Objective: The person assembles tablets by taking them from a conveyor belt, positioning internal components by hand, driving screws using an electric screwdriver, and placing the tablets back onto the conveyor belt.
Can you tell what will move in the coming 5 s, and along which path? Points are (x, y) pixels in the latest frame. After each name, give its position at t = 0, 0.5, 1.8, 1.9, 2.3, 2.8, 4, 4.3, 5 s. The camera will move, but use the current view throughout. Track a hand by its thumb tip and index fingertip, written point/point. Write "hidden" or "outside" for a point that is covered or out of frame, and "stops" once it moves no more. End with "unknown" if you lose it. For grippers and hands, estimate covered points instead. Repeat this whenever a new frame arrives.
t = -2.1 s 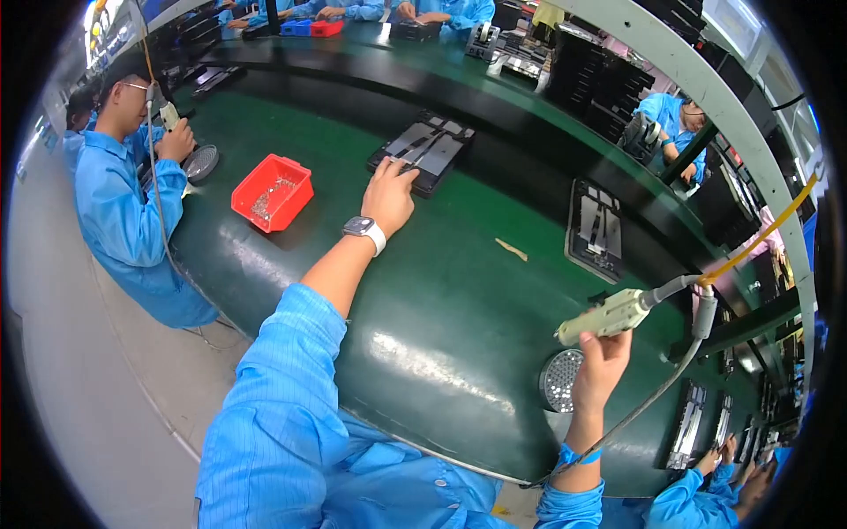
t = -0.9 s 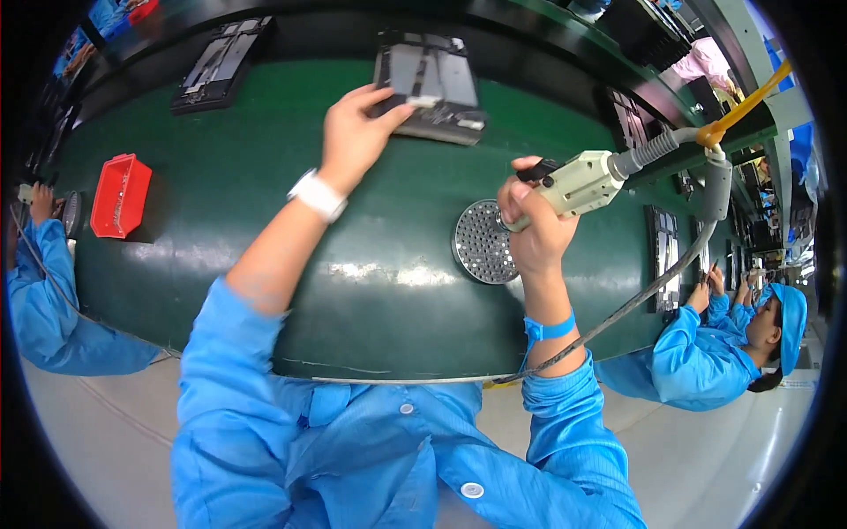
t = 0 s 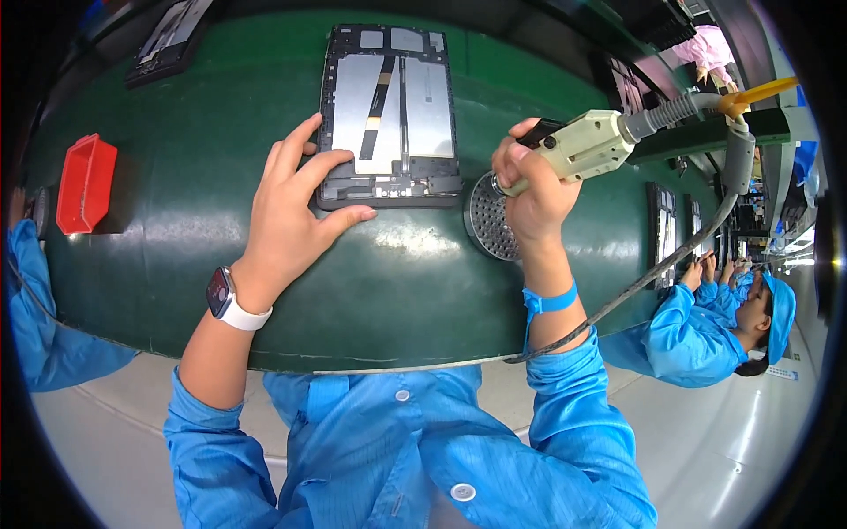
pale green electric screwdriver: (576, 149) (600, 167) (578, 162) (574, 164) (562, 160) (632, 185) (610, 187) (604, 187) (531, 139)
open black and silver tablet: (389, 115) (413, 111) (378, 114) (377, 115) (376, 112) (401, 129) (412, 116) (391, 118) (360, 119)
left hand: (363, 216)/(346, 158) (366, 200)/(347, 154) (425, 214)/(430, 201) (423, 214)/(428, 202) (422, 214)/(429, 202) (425, 211)/(427, 201) (398, 215)/(423, 198) (388, 218)/(414, 199) (388, 219)/(409, 198)
right hand: (520, 148)/(515, 127) (537, 160)/(543, 133) (508, 154)/(506, 116) (503, 159)/(501, 120) (486, 163)/(494, 136) (578, 153)/(579, 132) unknown

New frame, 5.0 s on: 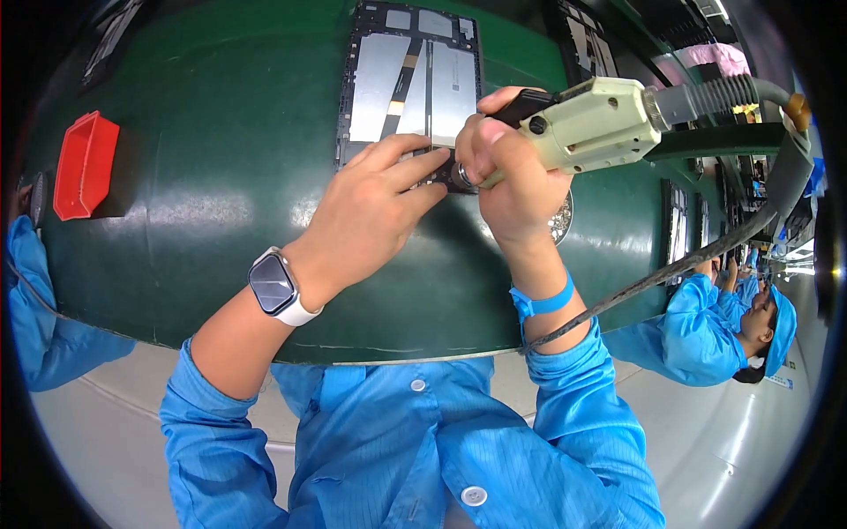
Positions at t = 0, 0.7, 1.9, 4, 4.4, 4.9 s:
pale green electric screwdriver: (576, 132) (645, 169) (630, 140) (618, 163) (623, 156) (633, 162)
open black and silver tablet: (413, 95) (488, 103) outside outside stops
open black and silver tablet: (586, 46) (586, 46) (586, 46) (533, 6) outside (486, 105)
left hand: (416, 205)/(439, 184) (428, 190)/(434, 172) (256, 26)/(234, 3) (495, 42)/(486, 12) outside (351, 190)/(343, 149)
right hand: (489, 125)/(488, 100) (581, 146)/(583, 119) (579, 126)/(578, 104) (569, 143)/(600, 128) (574, 137)/(599, 121) (586, 140)/(604, 121)

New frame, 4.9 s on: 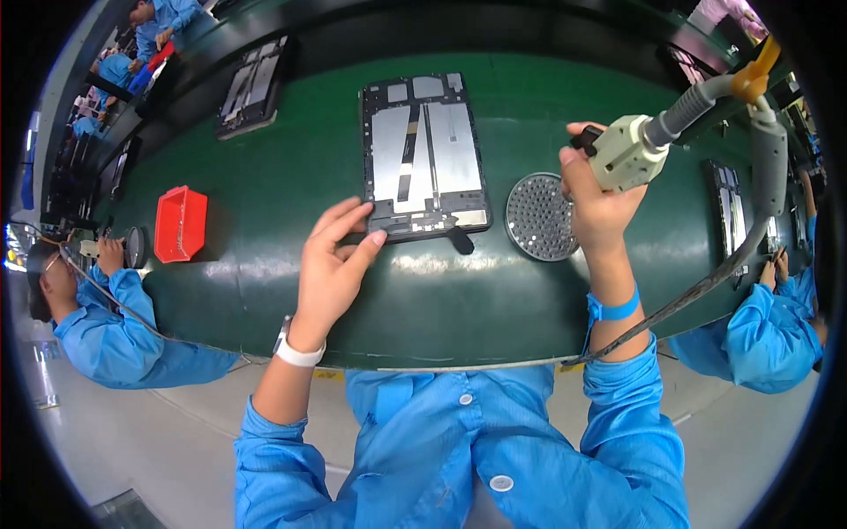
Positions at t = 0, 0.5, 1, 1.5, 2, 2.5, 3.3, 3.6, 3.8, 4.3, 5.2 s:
pale green electric screwdriver: (619, 156) (608, 154) (611, 165) (587, 158) (573, 155) (588, 157) (577, 164) (573, 147) (547, 153) (534, 148) (575, 147)
open black and silver tablet: (423, 156) (425, 160) (420, 157) (401, 164) (401, 164) (411, 167) (411, 168) (390, 169) (389, 170) (389, 177) (498, 186)
left hand: (379, 236)/(371, 206) (451, 246)/(465, 233) (467, 234)/(465, 220) (473, 234)/(472, 218) (474, 234)/(471, 221) (465, 236)/(469, 226) (461, 238)/(466, 224) (452, 239)/(446, 211) (455, 238)/(449, 213) (450, 221)/(452, 210) (449, 236)/(448, 221)
right hand: (564, 151)/(578, 126) (555, 154)/(564, 132) (548, 160)/(558, 134) (521, 160)/(517, 133) (504, 165)/(508, 141) (513, 163)/(514, 136) (514, 174)/(517, 149) (494, 156)/(491, 121) (469, 170)/(468, 140) (459, 172)/(458, 144) (514, 158)/(519, 143)

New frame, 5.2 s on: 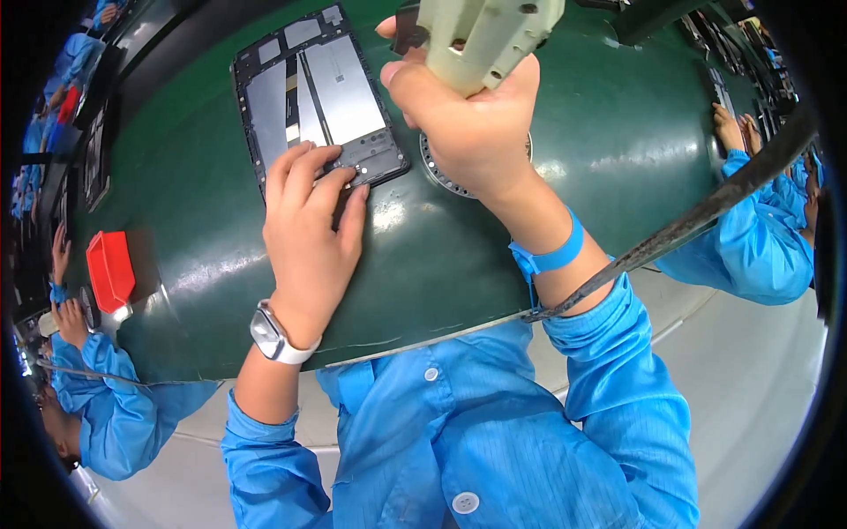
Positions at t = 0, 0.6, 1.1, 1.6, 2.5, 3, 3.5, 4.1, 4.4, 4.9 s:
pale green electric screwdriver: (483, 37) (482, 18) (457, 59) (369, 82) (394, 53) (404, 53) (430, 29) (495, 61) (466, 48) (515, 52)
open black and silver tablet: (318, 106) (300, 96) (215, 27) (169, 47) stops
left hand: (357, 193)/(350, 176) (319, 185)/(305, 154) (241, 97)/(216, 82) (240, 116)/(226, 98) unknown
right hand: (399, 72)/(401, 51) (396, 64)/(394, 29) (392, 84)/(402, 44) (347, 103)/(346, 77) (383, 71)/(385, 45) (391, 73)/(399, 43) (416, 65)/(423, 21) (455, 64)/(463, 24) (439, 74)/(454, 26) (475, 67)/(496, 23)

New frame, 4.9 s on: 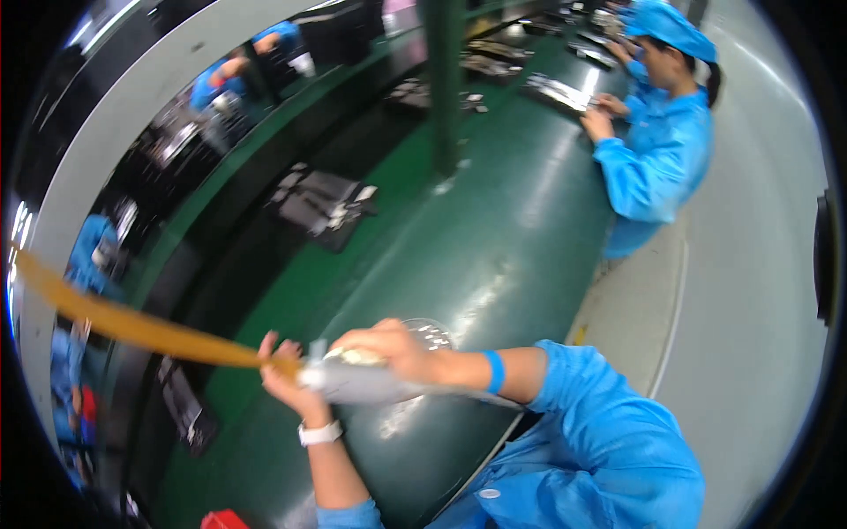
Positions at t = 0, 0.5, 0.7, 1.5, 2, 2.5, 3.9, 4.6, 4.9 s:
pale green electric screwdriver: (351, 361) (366, 363) (382, 357) (423, 280) (414, 298) (362, 378) (332, 339) (373, 371) (371, 373)
open black and silver tablet: (322, 205) (322, 205) (322, 205) (322, 205) (293, 238) (294, 253) (290, 442) (292, 454) (293, 455)
left hand: (285, 351)/(270, 337) (300, 335)/(290, 324) (304, 326)/(294, 316) (320, 302)/(317, 296) (373, 256)/(326, 237) (274, 293)/(268, 291) (375, 436)/(365, 433) stops
right hand: (341, 389)/(330, 358) (363, 393)/(341, 371) (364, 388)/(347, 370) (395, 315)/(388, 286) (394, 337)/(385, 303) (352, 410)/(327, 382) (323, 377)/(311, 361) (357, 406)/(339, 387) (357, 407)/(340, 389)

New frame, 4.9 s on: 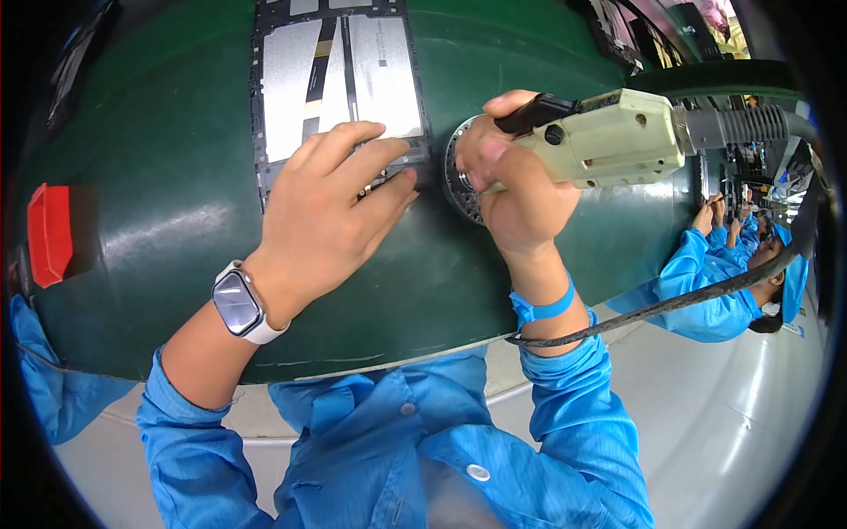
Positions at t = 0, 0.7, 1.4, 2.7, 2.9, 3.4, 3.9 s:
pale green electric screwdriver: (596, 142) (607, 130) (630, 176) (561, 129) (586, 126) (613, 92) (505, 142)
open black and silver tablet: (339, 90) (313, 97) (314, 95) (271, 112) (269, 100) (331, 101) (351, 131)
left hand: (395, 199)/(405, 178) (397, 198)/(404, 177) (399, 200)/(407, 182) (365, 165)/(399, 116) (372, 178)/(391, 156) (389, 177)/(388, 163) (367, 171)/(378, 153)
right hand: (484, 144)/(493, 102) (493, 126)/(482, 70) (549, 162)/(553, 106) (447, 132)/(451, 62) (465, 126)/(472, 43) (528, 82)/(496, 64) (521, 41)/(532, 8)

